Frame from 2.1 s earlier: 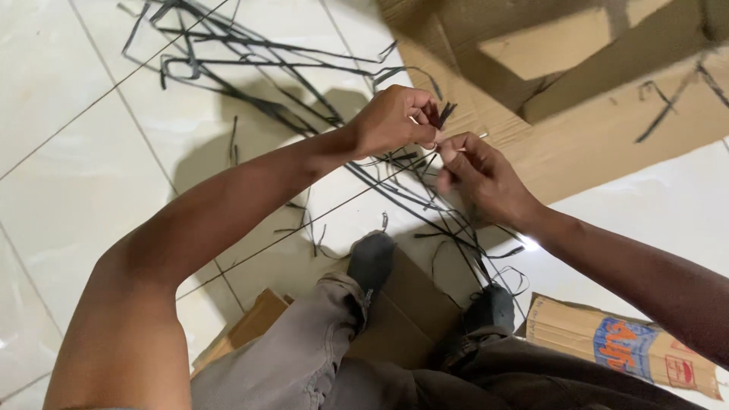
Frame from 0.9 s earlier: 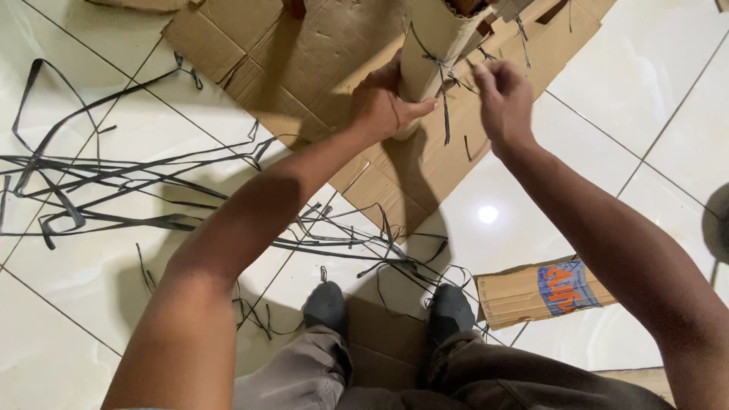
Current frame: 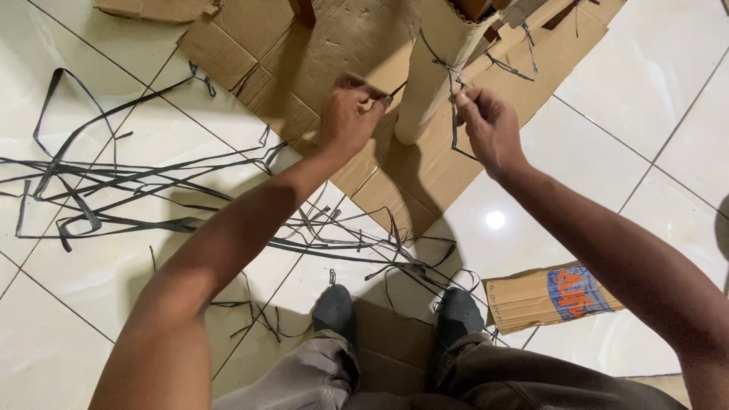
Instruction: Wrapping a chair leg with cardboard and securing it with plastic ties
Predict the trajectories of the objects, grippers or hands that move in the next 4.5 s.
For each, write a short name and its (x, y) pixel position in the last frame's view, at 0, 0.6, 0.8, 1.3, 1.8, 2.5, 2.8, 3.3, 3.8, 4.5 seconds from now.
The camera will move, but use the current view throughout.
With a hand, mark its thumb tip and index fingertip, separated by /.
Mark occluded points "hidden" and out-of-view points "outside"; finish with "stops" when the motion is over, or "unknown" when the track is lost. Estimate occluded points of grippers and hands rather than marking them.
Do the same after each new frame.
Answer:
black plastic tie: (401, 88) (401, 114) (404, 117) (407, 132) (407, 135) (404, 132) (407, 137) (418, 136) (415, 128) (417, 129)
left hand: (385, 102)/(381, 101) (396, 142)/(394, 134) (407, 139)/(401, 136) (412, 142)/(408, 139) (408, 143)/(406, 139) (396, 144)/(396, 143) (404, 154)/(403, 151) (414, 151)/(414, 144) (412, 156)/(414, 144) (410, 134)/(410, 131)
right hand: (458, 100)/(454, 109) (440, 130)/(436, 137) (423, 154)/(421, 160) (406, 163)/(406, 168) (401, 173)/(400, 175) (419, 126)/(445, 111) (420, 115)/(432, 97) (424, 117)/(452, 103) (415, 125)/(419, 130) (423, 144)/(427, 149)

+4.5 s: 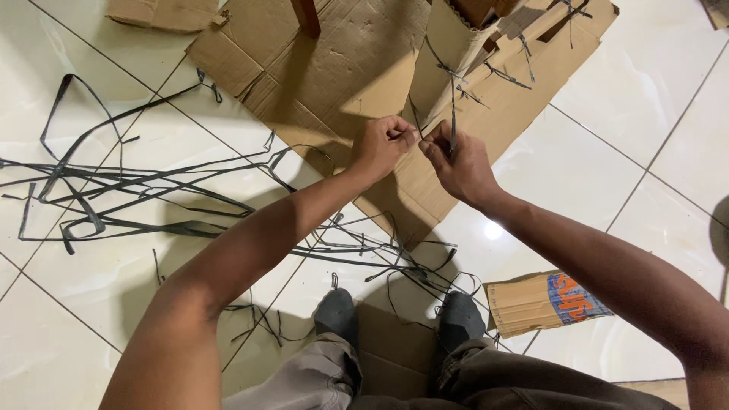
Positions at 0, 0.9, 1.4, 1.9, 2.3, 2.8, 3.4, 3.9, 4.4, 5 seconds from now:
black plastic tie: (419, 132) (419, 128) (419, 125) (421, 124) (421, 123) (420, 127) (420, 122) (424, 122) (424, 124) (426, 118)
left hand: (412, 137)/(413, 134) (413, 136)/(411, 137) (408, 121)/(410, 125) (416, 124)/(414, 128) (419, 125)/(416, 132) (415, 139)/(416, 128) (401, 123)/(399, 124) (405, 125)/(407, 131) (402, 133)/(412, 130) (404, 113)/(398, 125)
right hand: (425, 147)/(429, 151) (434, 146)/(426, 133) (427, 134)/(431, 135) (425, 135)/(429, 139) (430, 131)/(431, 123) (425, 136)/(426, 133) (437, 130)/(439, 125) (448, 130)/(449, 127) (447, 137)/(450, 144) (456, 119)/(454, 119)

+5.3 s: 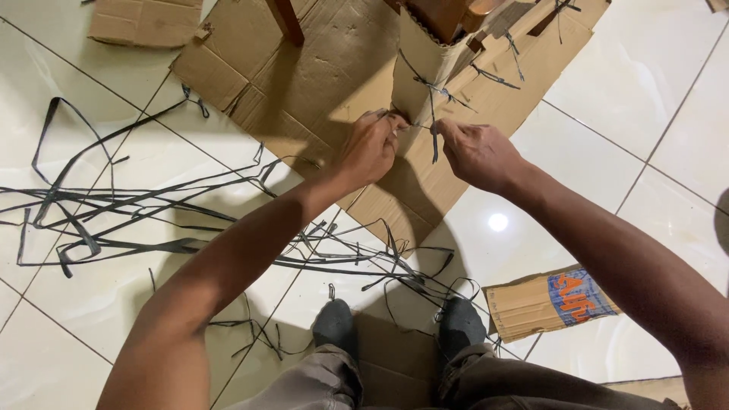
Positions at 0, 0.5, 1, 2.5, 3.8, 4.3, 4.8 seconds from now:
left hand: (390, 135)/(404, 130) (387, 131)/(403, 127) (399, 136)/(405, 136) (409, 158)/(415, 147) (402, 147)/(405, 144) (414, 143)/(408, 152) (414, 143)/(407, 154)
right hand: (447, 136)/(450, 141) (447, 129)/(447, 136) (453, 132)/(448, 127) (423, 136)/(421, 142) (422, 147)/(419, 144) (422, 142)/(428, 139) (426, 144)/(422, 143)

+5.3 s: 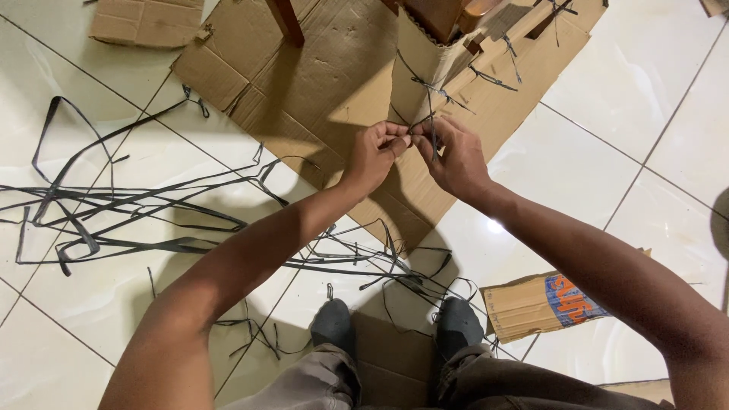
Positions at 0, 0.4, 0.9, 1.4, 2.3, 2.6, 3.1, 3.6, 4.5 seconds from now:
black plastic tie: (410, 130) (411, 128) (412, 131) (418, 128) (419, 133) (418, 134) (425, 134) stops
thin black plastic tie: (249, 333) (249, 333) (249, 333) (249, 333) (249, 333) (249, 333) (249, 333) (249, 333) (235, 311)
left hand: (409, 140)/(409, 135) (404, 138)/(407, 134) (400, 133)/(401, 134) (403, 128)/(395, 129) (408, 128)/(401, 131) (405, 131)/(398, 135) (409, 153)/(405, 160) (350, 182)/(347, 185) (256, 327)/(256, 321)
right hand: (415, 136)/(417, 135) (415, 136)/(417, 137) (421, 139)/(426, 138) (443, 142)/(445, 141) (427, 155)/(442, 168) (424, 163)/(433, 173) (409, 186)/(417, 190) (419, 229)/(422, 231) (345, 280)/(351, 275)

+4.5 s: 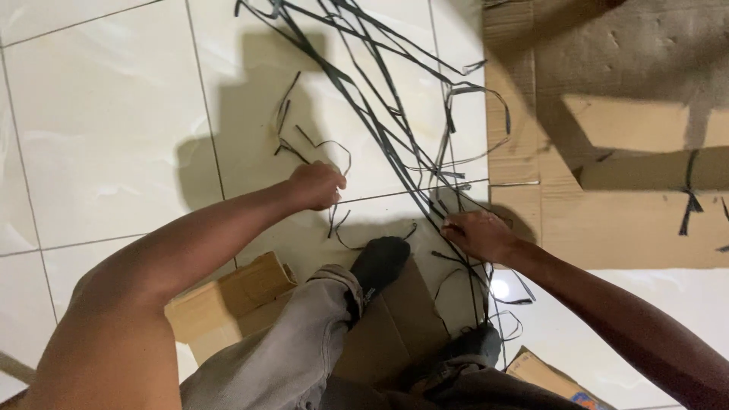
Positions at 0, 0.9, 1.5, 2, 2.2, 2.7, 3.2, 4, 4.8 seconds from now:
thin black plastic tie: (345, 171) (437, 189) (523, 202) (594, 195) (606, 225) outside (682, 194) (644, 197) (627, 215)
left hand: (335, 195)/(337, 190) (418, 188)/(417, 176) (462, 207)/(463, 204) (510, 235)/(512, 235) (531, 216)/(538, 215) (612, 148)/(619, 147) (617, 160)/(612, 166) (580, 166)/(579, 162) (572, 201)/(576, 196)
right hand: (444, 232)/(448, 230) (450, 202)/(442, 205) (543, 168)/(526, 190) (575, 202)/(559, 218) (593, 226)/(583, 228) (709, 230)/(696, 223) (628, 206)/(620, 205) (646, 220)/(630, 218) (577, 226)/(586, 220)

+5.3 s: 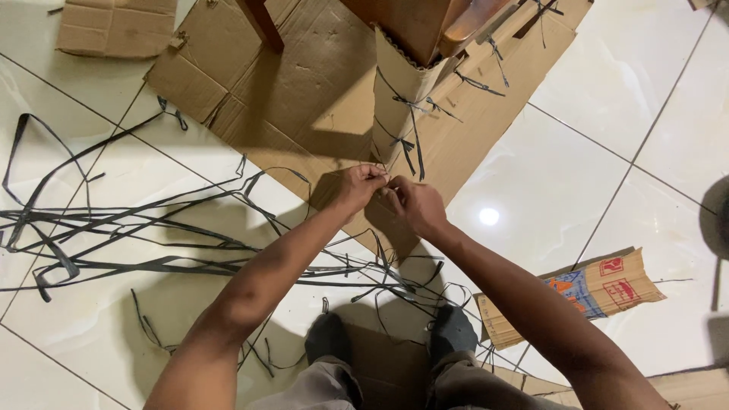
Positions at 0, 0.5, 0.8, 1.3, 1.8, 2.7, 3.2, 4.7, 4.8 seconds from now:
thin black plastic tie: (387, 178) (389, 175) (390, 171) (387, 167) (388, 165) (393, 163) (394, 164) (388, 164) (388, 163)
left hand: (387, 182)/(384, 176) (390, 185)/(390, 179) (385, 184)/(387, 172) (382, 174)/(386, 171) (375, 162)/(374, 165) (391, 163)/(389, 166) (389, 175)/(388, 163) (370, 174)/(372, 171) (375, 179)/(377, 178)
right hand: (393, 192)/(393, 186) (397, 165)/(393, 168) (398, 168)/(398, 168) (400, 176)/(396, 171) (396, 173)/(398, 170) (399, 170)/(399, 164) (398, 172)/(397, 165) (413, 174)/(416, 166) (415, 176)/(417, 167)

